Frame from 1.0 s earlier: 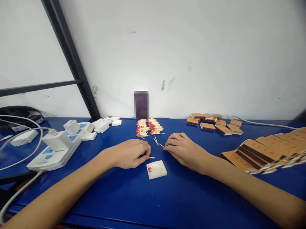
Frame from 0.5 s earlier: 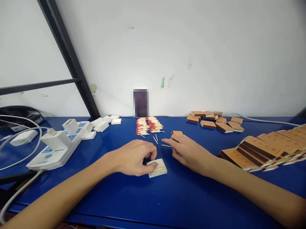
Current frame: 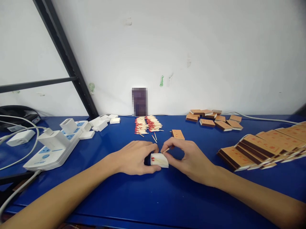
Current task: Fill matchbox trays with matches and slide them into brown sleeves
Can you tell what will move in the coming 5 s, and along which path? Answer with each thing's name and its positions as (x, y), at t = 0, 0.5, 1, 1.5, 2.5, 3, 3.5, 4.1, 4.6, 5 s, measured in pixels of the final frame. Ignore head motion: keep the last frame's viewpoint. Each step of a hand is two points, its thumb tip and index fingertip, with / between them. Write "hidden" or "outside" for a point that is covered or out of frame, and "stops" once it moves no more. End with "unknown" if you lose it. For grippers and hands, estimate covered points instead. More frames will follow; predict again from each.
white matchbox tray: (160, 160) (159, 154) (161, 160) stops
red-tipped match: (154, 139) (154, 139) (154, 139) (154, 139) (154, 139) (154, 139) (154, 139) (151, 150) hidden hidden
left hand: (160, 168)/(154, 158) (161, 161)/(157, 151) (161, 168)/(155, 155) (140, 135)/(140, 136) (154, 143)/(154, 146) (147, 144)/(148, 145) (148, 125)/(149, 129) (149, 149)/(150, 149) (160, 151)/(160, 153) (139, 134)/(141, 133)
right hand: (167, 153)/(164, 154) (162, 154)/(162, 157) (165, 141)/(168, 146) (158, 139)/(161, 144) (157, 137)/(160, 142) (163, 149)/(168, 154) (149, 138)/(149, 138) (166, 156)/(172, 157) (172, 140)/(173, 139) (165, 141)/(166, 139)

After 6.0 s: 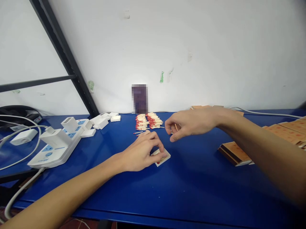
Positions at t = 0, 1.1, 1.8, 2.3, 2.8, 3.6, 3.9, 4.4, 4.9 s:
red-tipped match: hidden (146, 138) (148, 142) (155, 142) hidden hidden hidden hidden hidden
left hand: (166, 151)/(163, 153) (140, 134)/(138, 138) (141, 131)/(139, 135) (150, 141)/(148, 144) (141, 137)/(140, 137) (143, 131)/(143, 131) (141, 129)/(140, 131) (147, 138)/(148, 140) (143, 134)/(143, 135)
right hand: (172, 142)/(173, 137) (153, 135)/(153, 135) (157, 139)/(158, 143) (161, 142)/(175, 142) (165, 132)/(174, 136) (158, 129)/(160, 131) (159, 145)/(167, 147) (159, 127)/(160, 128) (159, 132)/(162, 134)

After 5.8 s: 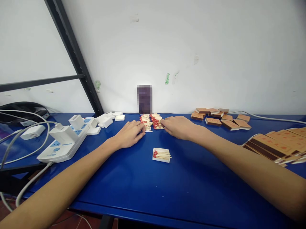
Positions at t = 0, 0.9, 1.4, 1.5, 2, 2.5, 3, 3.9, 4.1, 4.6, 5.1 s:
left hand: (145, 133)/(143, 134) (151, 133)/(149, 136) (144, 131)/(144, 132) (144, 131)/(144, 132) (145, 132)/(146, 133) (158, 164)/(154, 151) (159, 163)/(154, 152) (142, 130)/(142, 130) (142, 129)/(142, 130) (142, 130)/(141, 132) (147, 134)/(145, 137)
right hand: (165, 128)/(165, 128) (169, 138)/(172, 140) (169, 131)/(169, 132) (169, 130)/(169, 131) (169, 142)/(172, 144) (169, 155)/(169, 152) (171, 162)/(168, 154) (164, 131)/(164, 133) (164, 131)/(164, 133) (167, 148)/(167, 149) (164, 132)/(166, 135)

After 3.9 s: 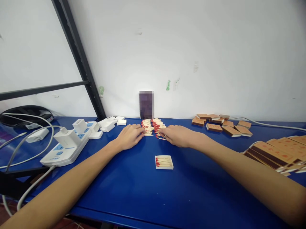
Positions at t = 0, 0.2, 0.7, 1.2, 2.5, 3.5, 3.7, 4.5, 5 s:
left hand: (144, 134)/(143, 134) (144, 134)/(143, 135) (144, 135)/(143, 136) (149, 139)/(147, 142) (147, 138)/(147, 140) (145, 135)/(145, 137) (145, 136)/(145, 138) (166, 156)/(163, 160) (143, 132)/(144, 135)
right hand: (165, 136)/(165, 138) (165, 136)/(165, 138) (169, 154)/(169, 154) (165, 137)/(167, 140) (166, 131)/(167, 133) (171, 157)/(173, 160) (172, 159)/(172, 163) (172, 135)/(171, 135) (169, 138)/(172, 141)

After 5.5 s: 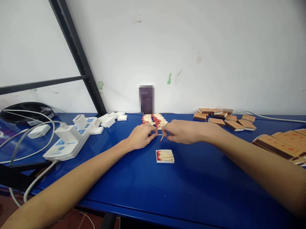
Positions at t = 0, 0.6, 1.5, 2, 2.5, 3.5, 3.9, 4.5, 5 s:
red-tipped match: hidden hidden hidden hidden (155, 138) (153, 138) (165, 147) hidden hidden
left hand: (157, 135)/(157, 135) (159, 150)/(158, 151) (144, 130)/(144, 132) (158, 138)/(155, 143) (153, 137)/(152, 137) (151, 137)/(150, 137) (161, 145)/(158, 147) (144, 129)/(143, 129) (145, 130)/(144, 131)
right hand: (170, 139)/(170, 141) (172, 137)/(175, 139) (168, 130)/(167, 130) (163, 129)/(165, 131) (172, 135)/(174, 137) (165, 126)/(165, 127) (164, 128)/(166, 131) (172, 149)/(174, 151) (174, 132)/(176, 135)

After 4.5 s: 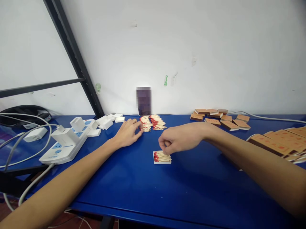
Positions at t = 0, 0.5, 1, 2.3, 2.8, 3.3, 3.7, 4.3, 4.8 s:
left hand: (142, 131)/(142, 131) (143, 131)/(142, 133) (161, 151)/(159, 156) (165, 155)/(163, 155) (167, 154)/(161, 156) (164, 166)/(161, 154) (164, 161)/(161, 156) (167, 154)/(162, 157) (162, 166)/(170, 153)
right hand: (169, 150)/(171, 152) (171, 133)/(173, 136) (173, 131)/(169, 131) (173, 156)/(167, 156) (171, 157)/(167, 157) (174, 163)/(170, 158) (174, 164)/(170, 158) (173, 167)/(171, 158) (183, 144)/(175, 134)

